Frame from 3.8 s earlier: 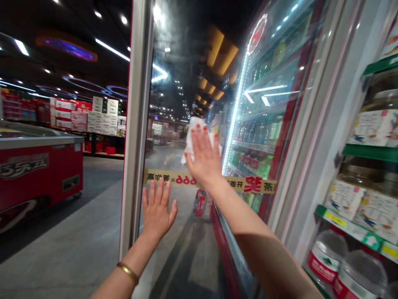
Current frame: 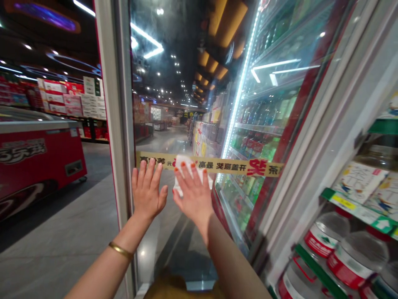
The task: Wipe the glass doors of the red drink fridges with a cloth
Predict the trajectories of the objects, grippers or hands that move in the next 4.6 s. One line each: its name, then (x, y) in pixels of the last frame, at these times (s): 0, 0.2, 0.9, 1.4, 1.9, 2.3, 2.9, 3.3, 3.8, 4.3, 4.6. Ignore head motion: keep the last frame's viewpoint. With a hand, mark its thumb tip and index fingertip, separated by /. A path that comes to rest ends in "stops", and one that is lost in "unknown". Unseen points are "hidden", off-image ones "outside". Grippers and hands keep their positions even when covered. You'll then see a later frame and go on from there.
white wiping cloth: (188, 174) (232, 185) (222, 182) (211, 193) (194, 193) (196, 166) (167, 173) (159, 174) (154, 174) (171, 155) (205, 185)
left hand: (167, 185)/(161, 165) (166, 185)/(161, 166) (166, 185)/(161, 166) (167, 186)/(161, 166) (166, 183)/(162, 166) (161, 184)/(158, 167) (165, 197)/(153, 176) (170, 182)/(165, 164) (176, 184)/(175, 165) (186, 171)/(194, 154) (203, 194)/(216, 182)
right hand: (184, 186)/(187, 166) (213, 188)/(228, 173) (214, 194)/(222, 176) (204, 202)/(209, 184) (187, 203)/(187, 187) (185, 181)/(188, 162) (162, 195)/(150, 173) (210, 175)/(199, 157) (229, 193)/(230, 181) (228, 190)/(228, 178) (237, 195)/(245, 182)

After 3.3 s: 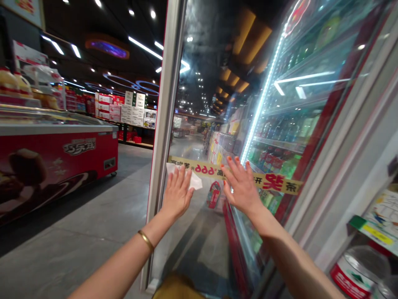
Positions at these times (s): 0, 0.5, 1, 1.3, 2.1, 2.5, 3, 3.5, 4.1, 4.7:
white wiping cloth: (184, 176) (180, 176) (195, 161) (221, 193) (238, 162) (190, 177) (181, 174) (187, 181) (218, 184) (232, 199)
left hand: (192, 185)/(190, 168) (196, 187)/(198, 170) (206, 177)/(214, 162) (218, 201)/(232, 191) (246, 183)/(255, 164) (204, 187)/(203, 171) (195, 182)/(187, 166) (202, 193)/(198, 176) (224, 197)/(227, 178) (238, 210)/(247, 192)
right hand: (227, 183)/(219, 166) (244, 204)/(245, 191) (243, 200)/(243, 189) (252, 208)/(261, 195) (252, 223)/(267, 214) (256, 227)/(270, 216) (240, 201)/(250, 188) (240, 206)/(250, 191) (254, 203)/(262, 188) (253, 202)/(261, 188)

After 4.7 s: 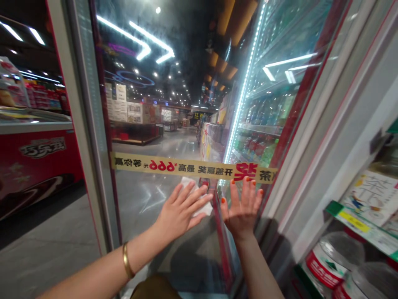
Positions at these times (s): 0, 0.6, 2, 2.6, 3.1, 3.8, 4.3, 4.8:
white wiping cloth: (195, 196) (197, 190) (205, 182) (138, 201) (143, 198) (151, 184) (168, 195) (170, 223)
left hand: (204, 207)/(209, 187) (204, 209)/(218, 190) (207, 197)/(216, 178) (158, 202)/(146, 183) (161, 198)/(154, 179) (172, 198)/(165, 179) (174, 214)/(175, 196) (175, 235)/(186, 227)
right hand: (224, 197)/(230, 181) (235, 201)/(243, 187) (231, 202)/(240, 185) (176, 187)/(172, 168) (179, 185)/(174, 169) (180, 186)/(174, 165) (186, 183)/(178, 163) (199, 192)/(187, 176)

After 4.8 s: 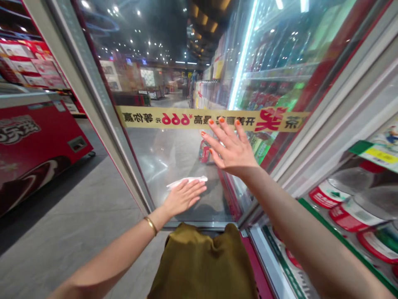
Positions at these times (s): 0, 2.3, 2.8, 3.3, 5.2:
red-framed glass fridge door with yellow banner: (211, 96) hidden (202, 124) hidden hidden
right hand: (215, 150)/(202, 133) (229, 168)/(247, 147) outside/(144, 263) unknown

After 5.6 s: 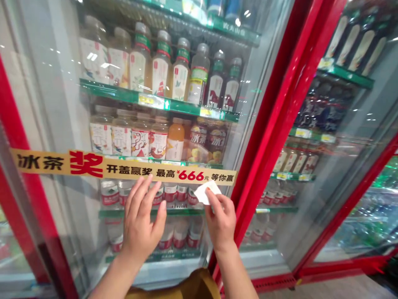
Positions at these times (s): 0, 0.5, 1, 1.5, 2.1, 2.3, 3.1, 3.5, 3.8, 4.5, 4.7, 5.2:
white wiping cloth: (207, 193) (211, 197) (211, 206) (197, 205) (212, 185) (192, 187) (214, 158) (223, 160) (193, 185) (205, 146) (217, 158) (199, 138)
left hand: (162, 204)/(160, 183) (166, 199)/(163, 183) (166, 201)/(164, 184) (155, 190)/(149, 173) (153, 190)/(148, 173) (153, 191)/(147, 174) (143, 178)/(136, 157) (143, 177)/(135, 157) (135, 179)/(128, 158) (157, 168)/(156, 147) (131, 164)/(128, 142) (113, 167)/(105, 147)
right hand: (214, 205)/(208, 194) (187, 204)/(188, 186) (188, 213)/(185, 194) (187, 214)/(179, 195) (191, 195)/(208, 178) (173, 207)/(185, 182) (185, 176)/(208, 151) (191, 173)/(212, 151) (176, 197)/(182, 173) (183, 170)/(186, 146) (188, 172)/(196, 146) (161, 161)/(170, 129)

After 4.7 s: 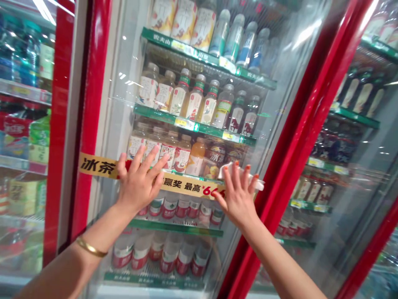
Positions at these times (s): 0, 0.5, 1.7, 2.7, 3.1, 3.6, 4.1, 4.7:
white wiping cloth: (240, 176) (226, 157) (185, 158) (190, 144) (166, 139) (225, 142) (247, 166) (202, 207)
left hand: (165, 173)/(172, 155) (149, 174)/(153, 157) (140, 178)/(124, 150) (135, 184)/(120, 159) (135, 184)/(113, 155) (142, 170)/(131, 149) (171, 170)/(170, 148) (169, 171)/(168, 149)
right hand: (210, 186)/(221, 163) (190, 174)/(201, 147) (155, 188)/(145, 163) (157, 164)/(147, 139) (135, 169)/(119, 153) (194, 158)/(199, 133) (219, 173)/(233, 153) (181, 217)/(189, 197)

